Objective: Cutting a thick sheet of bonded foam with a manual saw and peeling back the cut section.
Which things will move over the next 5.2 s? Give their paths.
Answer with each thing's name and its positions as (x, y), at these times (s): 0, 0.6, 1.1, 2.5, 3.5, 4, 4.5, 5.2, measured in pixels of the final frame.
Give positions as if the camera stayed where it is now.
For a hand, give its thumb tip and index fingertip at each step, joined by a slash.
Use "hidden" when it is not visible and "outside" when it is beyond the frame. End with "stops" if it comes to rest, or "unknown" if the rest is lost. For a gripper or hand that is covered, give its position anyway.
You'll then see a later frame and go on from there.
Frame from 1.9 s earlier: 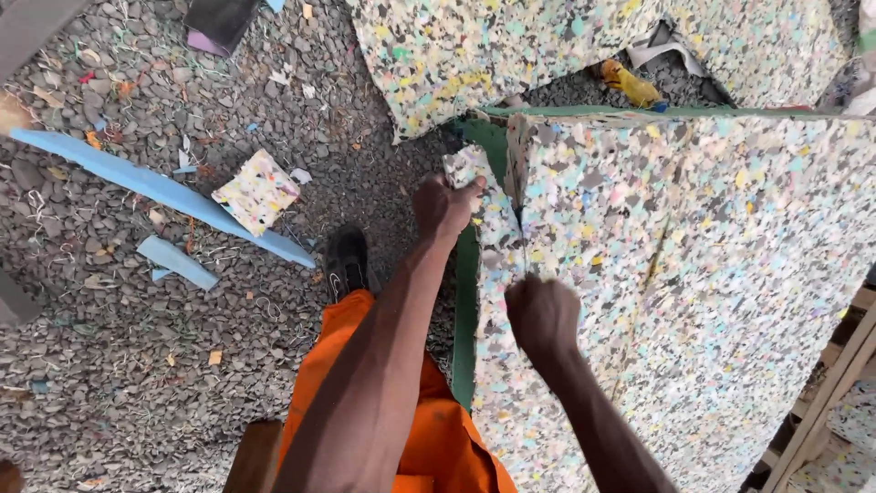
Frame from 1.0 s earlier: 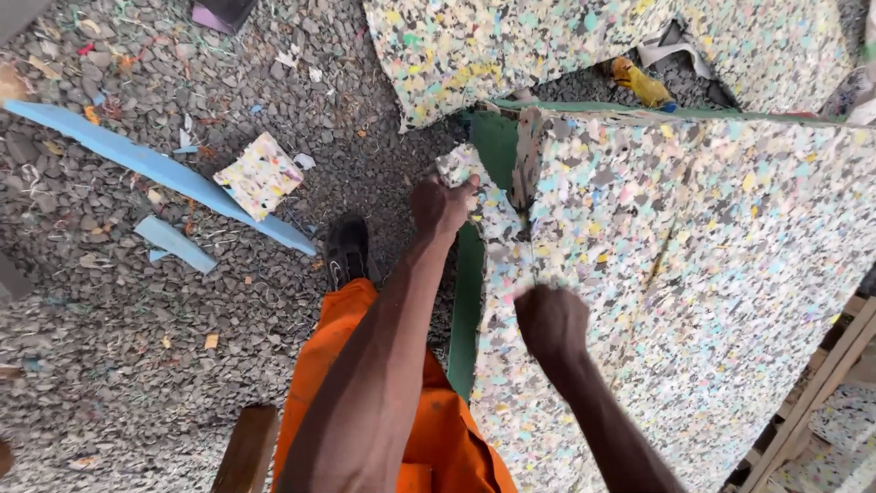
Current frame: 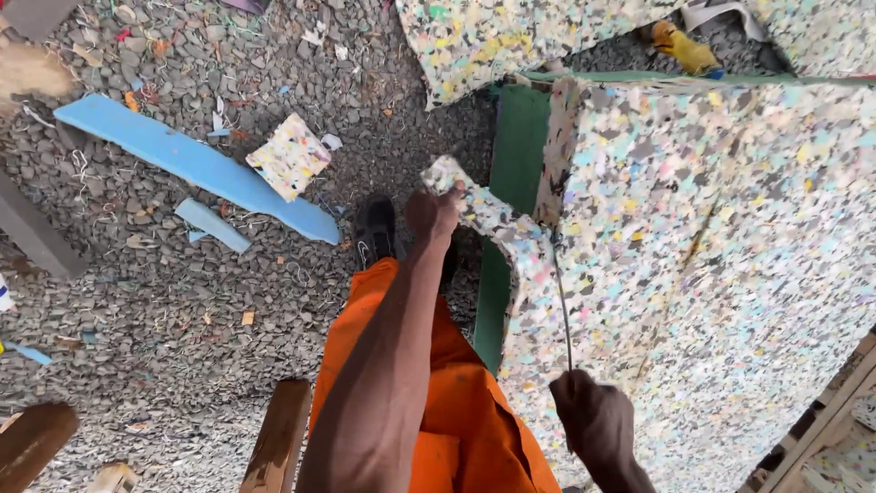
thin metal saw blade: (564, 310) (557, 317) (549, 323) (546, 357) (541, 366) (538, 370) (531, 369) (529, 426)
long speckled foam strip: (528, 263) (527, 270) (522, 279) (509, 304) (509, 310) (503, 308) (500, 320) (488, 338)
left hand: (460, 181)/(439, 203) (532, 258)/(502, 276) (522, 255)/(496, 273) (475, 258)/(453, 285) (524, 336)/(492, 323) (507, 322)/(491, 326) (501, 319)/(482, 317) (481, 322)/(465, 340)
right hand: (569, 387)/(576, 404) (557, 377)/(565, 405) (553, 392)/(557, 406) (548, 396)/(547, 429) (544, 418)/(550, 446) (537, 410)/(538, 428) (524, 400)/(529, 413) (526, 482)/(532, 490)

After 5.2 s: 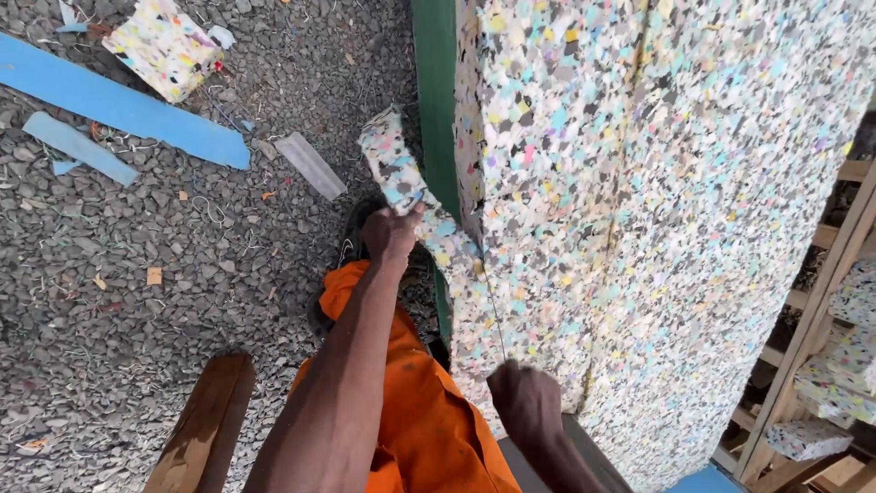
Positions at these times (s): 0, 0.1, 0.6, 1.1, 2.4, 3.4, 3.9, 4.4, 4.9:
thin metal saw blade: (494, 315) (497, 321) (501, 321) (495, 339) (486, 303) (480, 323) (486, 350) (489, 375) (496, 384)
long speckled foam strip: (431, 223) (432, 235) (457, 222) (440, 234) (441, 258) (414, 276) (426, 282) (415, 282) (403, 277)
left hand: (420, 204)/(406, 231) (413, 211)/(403, 239) (466, 263)/(440, 263) (455, 262)/(425, 264) (480, 321)/(449, 320) (448, 308)/(440, 327) (476, 355)/(460, 357) (466, 345)/(440, 340) (460, 335)/(449, 344)
right hand: (501, 377)/(509, 386) (512, 396)/(514, 403) (516, 399)/(517, 406) (508, 400)/(515, 417) (489, 343)/(496, 349) (491, 371)/(499, 382) (495, 378)/(498, 406) (498, 403)/(507, 428) (506, 429)/(515, 438)

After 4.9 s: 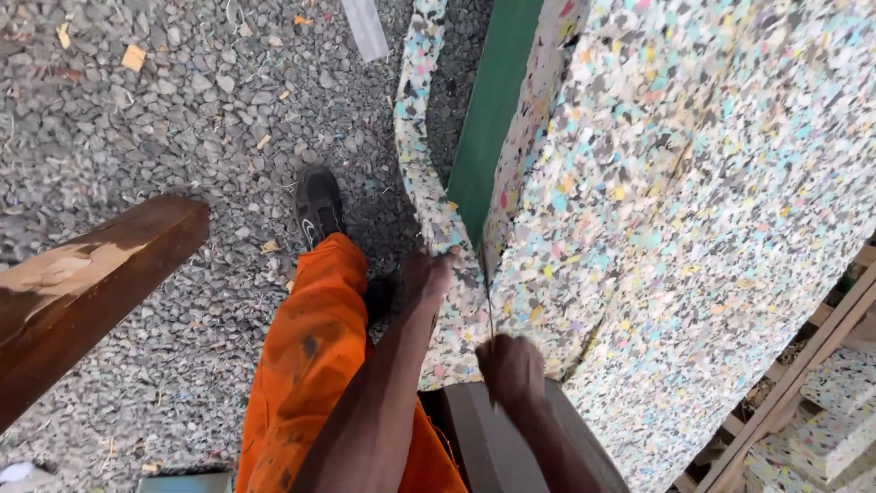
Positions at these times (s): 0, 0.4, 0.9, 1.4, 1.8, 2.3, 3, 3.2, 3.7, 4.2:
thin metal saw blade: (490, 307) (487, 292) (479, 305) (475, 328) (476, 336) (471, 347) (486, 408) (464, 359) stops
long speckled foam strip: (418, 167) (425, 179) (419, 182) (417, 185) (419, 185) (405, 189) (378, 216) (369, 205) (400, 197) (401, 203)
left hand: (460, 252)/(440, 266) (480, 298)/(439, 300) (461, 291)/(445, 323) (453, 293)/(444, 315) (469, 321)/(439, 314) (450, 323)/(418, 319) (423, 317)/(395, 317) (412, 308)/(385, 305) (439, 373)/(417, 339) (440, 365)/(450, 365)
right hand: (488, 359)/(495, 373) (484, 335)/(494, 348) (486, 350)/(490, 365) (482, 369)/(484, 390) (479, 373)/(484, 388) (473, 379)/(485, 383) (513, 470)/(515, 463) (488, 413)/(489, 406) (480, 393)/(486, 407) (478, 416)/(486, 415)

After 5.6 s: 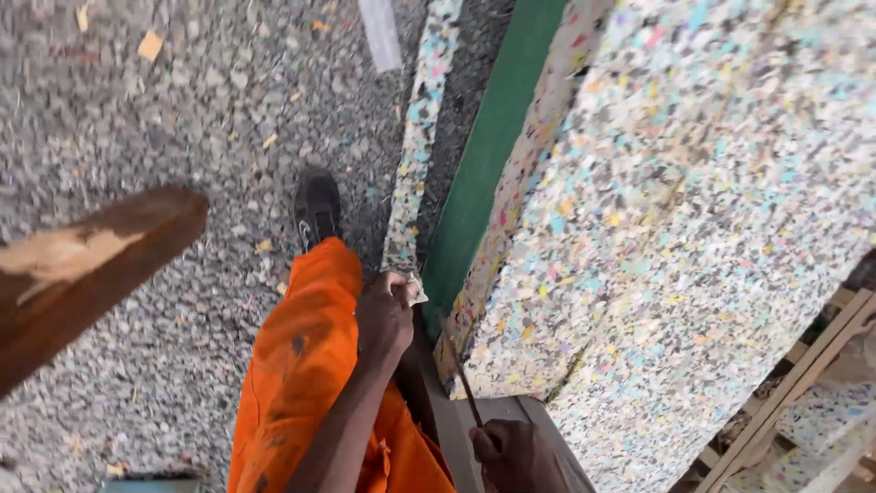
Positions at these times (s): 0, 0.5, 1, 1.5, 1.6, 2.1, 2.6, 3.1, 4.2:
thin metal saw blade: (464, 379) (520, 264) (622, 204) (786, 25) outside outside outside outside outside
long speckled foam strip: (418, 144) outside stops
left hand: (406, 290)/(407, 300) (276, 95)/(216, 53) (593, 16)/outside outside outside outside outside outside outside
right hand: (477, 431)/(497, 451) (521, 366)/(524, 388) (615, 266)/(615, 309) (777, 77)/(793, 123) outside/(848, 27) outside outside outside outside

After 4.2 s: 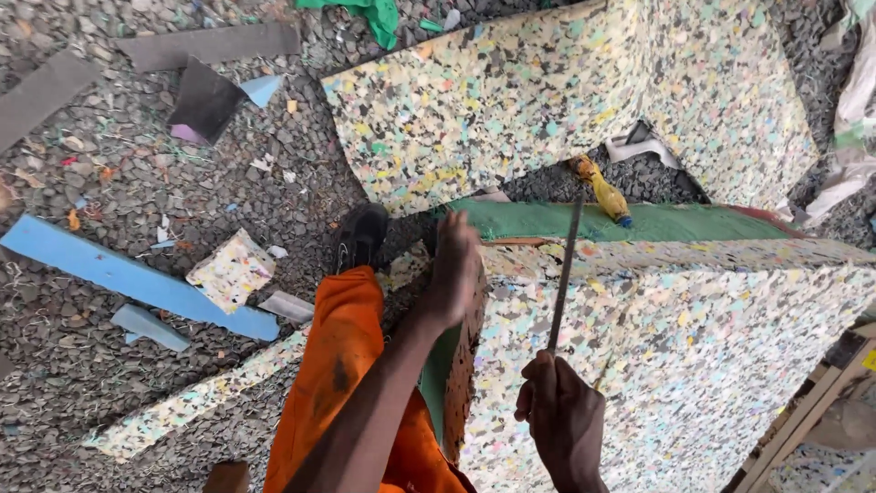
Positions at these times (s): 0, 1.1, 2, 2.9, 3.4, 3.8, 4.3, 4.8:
thin metal saw blade: (565, 274) (627, 314) (490, 306) (489, 274) (488, 273) (485, 252) (493, 278) (478, 251)
left hand: (474, 240)/(469, 207) (513, 471)/(531, 438) (484, 279)/(484, 276) (483, 275)/(480, 277) (482, 262)/(468, 271) (477, 250)/(475, 272) (475, 261)/(474, 263) (471, 259)/(471, 269)
right hand: (546, 354)/(520, 386) (598, 401)/(578, 422) (494, 372)/(490, 386) (498, 353)/(503, 368) (506, 338)/(513, 377) (509, 293)/(523, 314) (524, 323)/(534, 356) (519, 312)/(532, 335)

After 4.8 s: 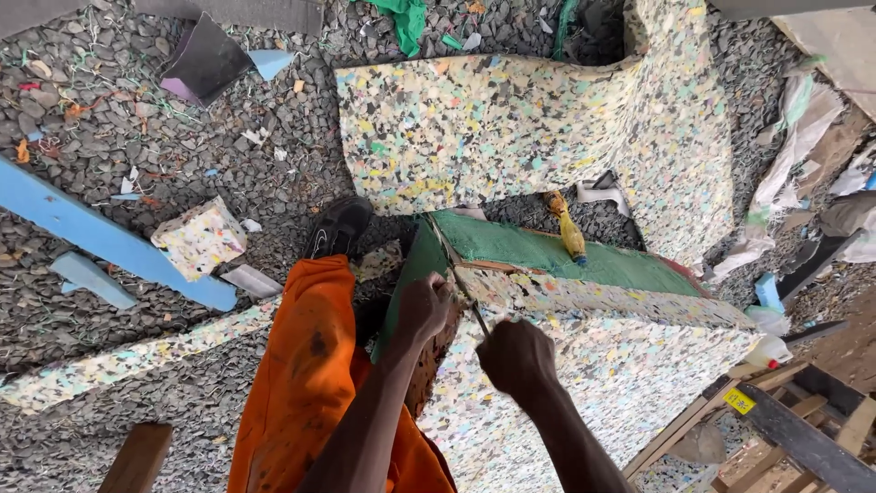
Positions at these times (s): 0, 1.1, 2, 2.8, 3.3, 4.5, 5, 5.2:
thin metal saw blade: (463, 285) (462, 284) (478, 347) (463, 309) (462, 322) (458, 290) (465, 290) (461, 332)
small speckled foam offcut: (450, 285) (454, 294) (444, 293) (449, 294) (443, 292) (333, 237) (246, 163) (246, 163)
left hand: (449, 283)/(446, 290) (470, 307)/(462, 298) (444, 300)/(443, 295) (458, 296)/(455, 300) (450, 299)/(444, 298) (390, 317)/(392, 269) (461, 323)/(462, 323) (453, 320)/(454, 324)
right hand: (489, 346)/(497, 368) (480, 322)/(494, 356) (495, 382)/(507, 413) (470, 381)/(474, 404) (466, 378)/(470, 392) (473, 355)/(480, 386) (463, 354)/(470, 372) (456, 395)/(453, 421)

